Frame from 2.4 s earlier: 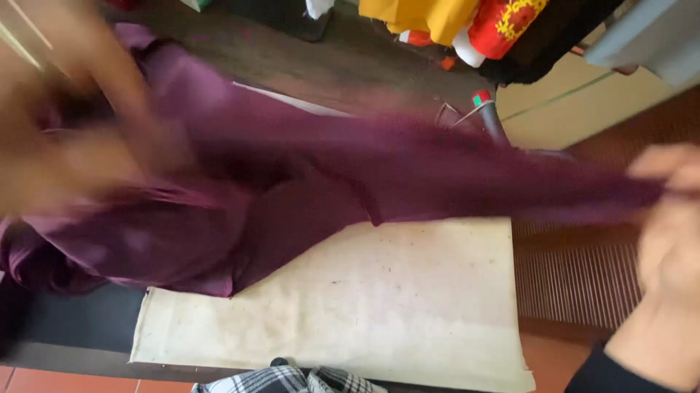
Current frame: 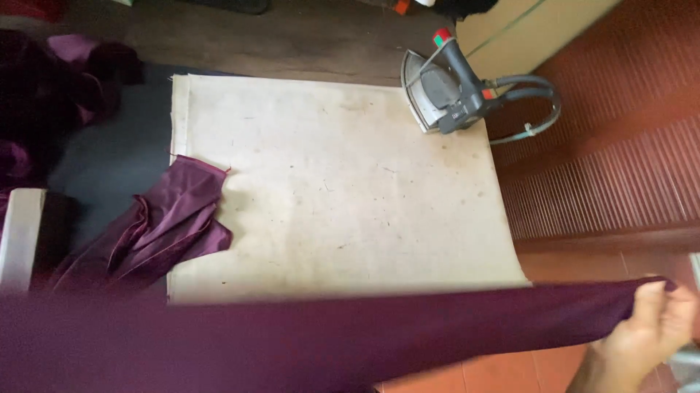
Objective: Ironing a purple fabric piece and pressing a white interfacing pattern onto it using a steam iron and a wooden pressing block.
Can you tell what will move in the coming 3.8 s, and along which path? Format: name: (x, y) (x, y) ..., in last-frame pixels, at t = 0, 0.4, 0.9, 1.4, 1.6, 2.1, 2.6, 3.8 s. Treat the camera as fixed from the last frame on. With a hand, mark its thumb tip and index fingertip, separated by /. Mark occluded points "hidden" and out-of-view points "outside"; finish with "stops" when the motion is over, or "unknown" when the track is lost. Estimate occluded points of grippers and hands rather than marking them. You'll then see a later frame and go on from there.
purple satin fabric piece: (252, 333) (316, 274) (250, 244) (240, 265) (255, 259) (268, 249) (262, 250) (279, 244)
left hand: (104, 195)/(99, 202) (181, 213)/(178, 209) unknown
right hand: (651, 284)/(656, 287) (582, 198)/(589, 195) (583, 191)/(586, 189) (490, 202)/(500, 200) (462, 201)/(463, 201) (448, 200)/(450, 202) (454, 207)/(455, 199) (408, 232)/(413, 204)

